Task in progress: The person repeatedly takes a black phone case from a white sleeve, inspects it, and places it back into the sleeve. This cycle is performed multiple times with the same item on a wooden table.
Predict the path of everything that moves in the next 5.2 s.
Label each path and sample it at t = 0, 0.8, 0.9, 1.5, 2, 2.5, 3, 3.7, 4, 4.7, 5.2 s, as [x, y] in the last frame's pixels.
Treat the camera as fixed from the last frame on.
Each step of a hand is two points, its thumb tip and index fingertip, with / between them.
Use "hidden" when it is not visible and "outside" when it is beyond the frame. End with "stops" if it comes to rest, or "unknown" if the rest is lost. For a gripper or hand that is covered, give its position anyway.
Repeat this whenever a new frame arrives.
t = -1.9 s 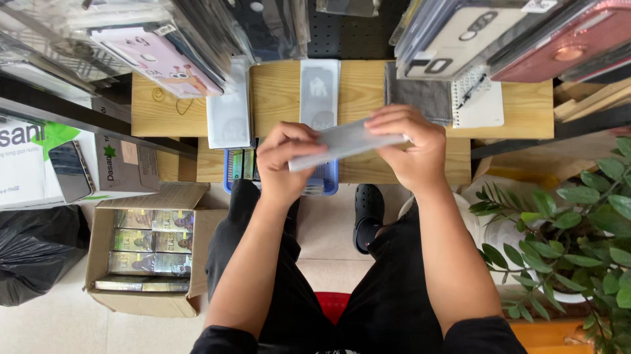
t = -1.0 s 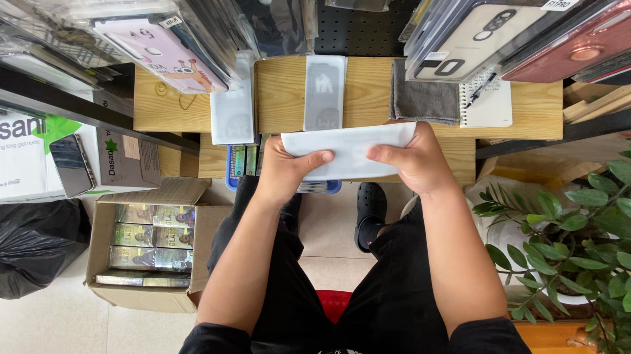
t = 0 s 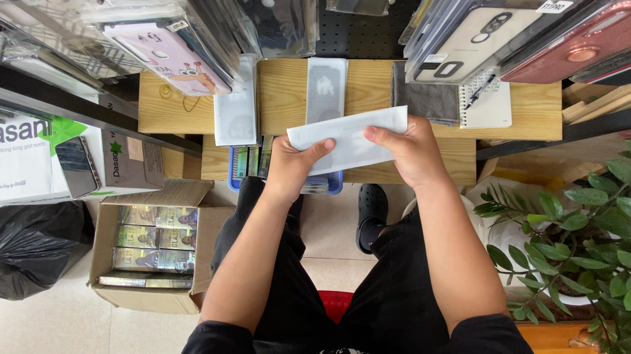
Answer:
white translucent sleeve: [349, 141] [374, 112] [366, 111] [334, 112] [334, 115] [330, 157] [338, 163] [341, 179] [363, 197] [365, 203] [340, 196]
black gorilla-print screen protector: hidden hidden hidden hidden hidden [371, 119] [377, 126] [383, 133] [402, 147] [440, 142] [370, 181]
left hand: [337, 142]/[331, 134] [329, 160]/[334, 138] [318, 151]/[324, 135] [274, 124]/[288, 117] [287, 127]/[285, 122] [320, 148]/[346, 134] [322, 161]/[352, 139] [341, 165]/[367, 159] [353, 169]/[396, 186] [364, 187]/[403, 192] [345, 153]/[397, 178]
right hand: [365, 131]/[367, 122] [416, 103]/[418, 95] [409, 106]/[412, 95] [369, 127]/[370, 118] [369, 127]/[370, 116] [371, 137]/[366, 122] [390, 119]/[386, 119] [401, 110]/[398, 110] [459, 104]/[394, 93] [519, 89]/[483, 85] [399, 116]/[365, 123]

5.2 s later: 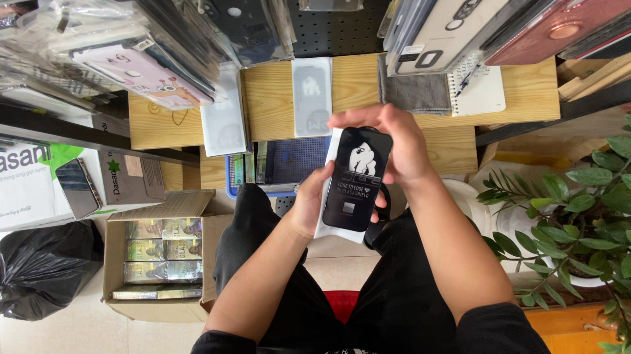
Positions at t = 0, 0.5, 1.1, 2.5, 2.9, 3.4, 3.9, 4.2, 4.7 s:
white translucent sleeve: [329, 197] [299, 188] [300, 185] [302, 185] [271, 170] [254, 171] [262, 170] [291, 175] [281, 162]
black gorilla-print screen protector: [357, 179] [330, 168] [331, 166] [327, 159] [294, 143] [272, 138] [286, 141] [318, 159] [307, 150]
left hand: [330, 153]/[385, 174] [295, 151]/[361, 156] [303, 151]/[354, 150] [305, 155]/[345, 151] [266, 141]/[308, 130] [241, 135]/[299, 118] [252, 139]/[309, 127] [290, 152]/[335, 140] [280, 141]/[328, 135]
right hand: [379, 111]/[347, 121] [383, 140]/[375, 113] [353, 173]/[349, 109] [338, 177]/[331, 121] [300, 224]/[276, 177] [307, 230]/[278, 193] [306, 237]/[276, 199] [325, 206]/[299, 162] [320, 217]/[297, 170]

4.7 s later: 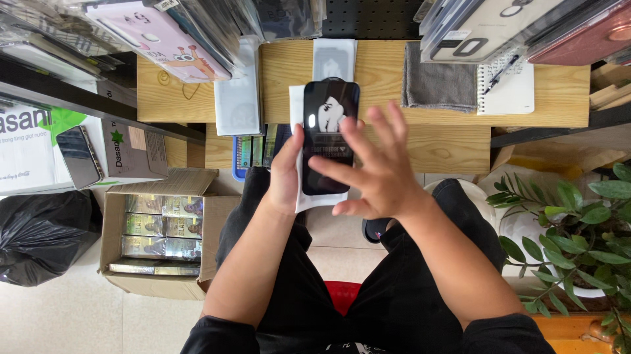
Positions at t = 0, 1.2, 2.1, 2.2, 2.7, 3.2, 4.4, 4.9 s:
white translucent sleeve: [300, 148] [333, 156] [308, 170] [305, 170] [303, 162] [284, 152] [289, 146] [285, 160]
black gorilla-print screen protector: [329, 138] [356, 154] [336, 143] [331, 141] [317, 134] [301, 124] [310, 126] [293, 122]
left hand: [301, 125]/[352, 123] [339, 144]/[368, 134] [306, 127]/[355, 132] [305, 124]/[354, 129] [300, 115]/[327, 118] [280, 110]/[311, 108] [281, 112]/[323, 97] [260, 107]/[297, 87]
right hand: [338, 209]/[320, 158] [351, 179]/[343, 116] [371, 161]/[371, 92] [368, 162]/[363, 93] [344, 188]/[331, 121] [342, 230]/[316, 172] [317, 222]/[298, 180] [350, 204]/[330, 157]

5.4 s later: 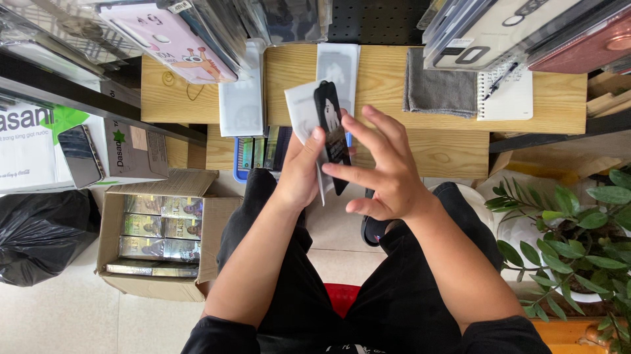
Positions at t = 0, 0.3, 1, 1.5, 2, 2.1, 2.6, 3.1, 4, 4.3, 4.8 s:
white translucent sleeve: [307, 128] [331, 142] [367, 165] [368, 164] [316, 128] [313, 131] [321, 136] [327, 137] [334, 137] [340, 136] [343, 139]
black gorilla-print screen protector: [333, 136] [351, 135] [386, 152] [392, 149] [418, 138] [408, 141] [399, 144] stops
left hand: [316, 126]/[329, 109] [334, 143]/[343, 113] [386, 205]/[383, 133] [387, 202]/[388, 136] [335, 141]/[329, 108] [321, 131]/[322, 109] [317, 128]/[329, 116] [327, 126]/[344, 122] [333, 122]/[351, 114] [345, 118]/[361, 117] [350, 122]/[365, 131]
right hand: [350, 219]/[323, 174] [374, 205]/[341, 156] [412, 184]/[388, 116] [418, 174]/[388, 95] [476, 112]/[396, 89] [468, 110]/[405, 78] [452, 111]/[389, 89] [451, 116]/[389, 90] [446, 98]/[387, 80] [449, 102]/[388, 81] [445, 111]/[388, 86]

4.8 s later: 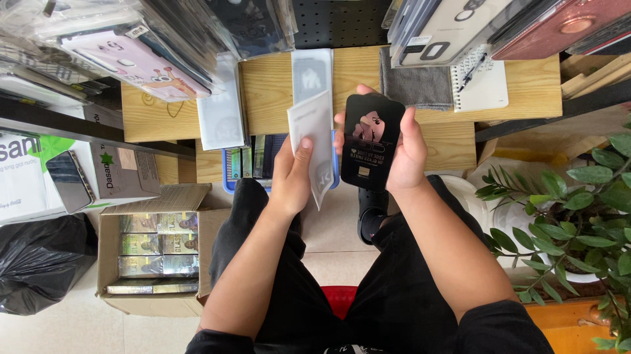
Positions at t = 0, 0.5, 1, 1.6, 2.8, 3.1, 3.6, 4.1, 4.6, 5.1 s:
white translucent sleeve: [314, 144] [342, 153] [315, 183] [273, 168] [266, 166] [273, 169] [313, 174] [284, 171] [267, 170] [291, 174]
black gorilla-print screen protector: [371, 142] [360, 128] [344, 147] [289, 125] [286, 122] [296, 126] [341, 152] [307, 133] [281, 124] [318, 141]
left hand: [318, 127]/[336, 134] [351, 162]/[359, 131] [317, 153]/[363, 151] [262, 134]/[304, 127] [260, 130]/[307, 119] [265, 135]/[310, 129] [319, 154]/[357, 152] [281, 139]/[318, 124] [253, 128]/[306, 120] [288, 141]/[335, 133]
right hand: [412, 108]/[356, 88] [350, 121]/[370, 88] [369, 152]/[357, 95] [299, 224]/[274, 181] [294, 220]/[272, 178] [320, 200]/[295, 154] [361, 153]/[363, 96] [309, 204]/[287, 153] [315, 212]/[287, 171] [349, 161]/[333, 118]

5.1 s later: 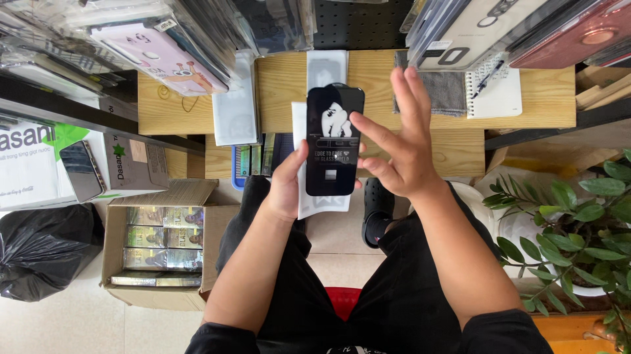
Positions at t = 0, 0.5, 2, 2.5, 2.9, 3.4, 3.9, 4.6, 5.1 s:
white translucent sleeve: [305, 172] [328, 181] [338, 140] [340, 149] [351, 166] [354, 185] [357, 185] [354, 190] [364, 208]
black gorilla-print screen protector: [333, 141] [364, 167] [403, 153] [398, 157] [404, 156] [448, 135] [441, 143] [438, 144] [428, 144]
left hand: [304, 139]/[350, 133] [345, 157]/[382, 164] [328, 145]/[330, 143] [333, 150]/[340, 145] [348, 162]/[350, 155] [357, 168]/[337, 182] [362, 177]/[354, 182] [363, 178]/[356, 184] [380, 188]/[372, 200]
right hand: [364, 162]/[350, 118] [416, 134]/[376, 92] [431, 121]/[386, 100] [408, 117]/[375, 98] [418, 107]/[379, 96] [529, 82]/[462, 71] [517, 84]/[446, 85] [509, 83]/[436, 88] [495, 84]/[427, 85]

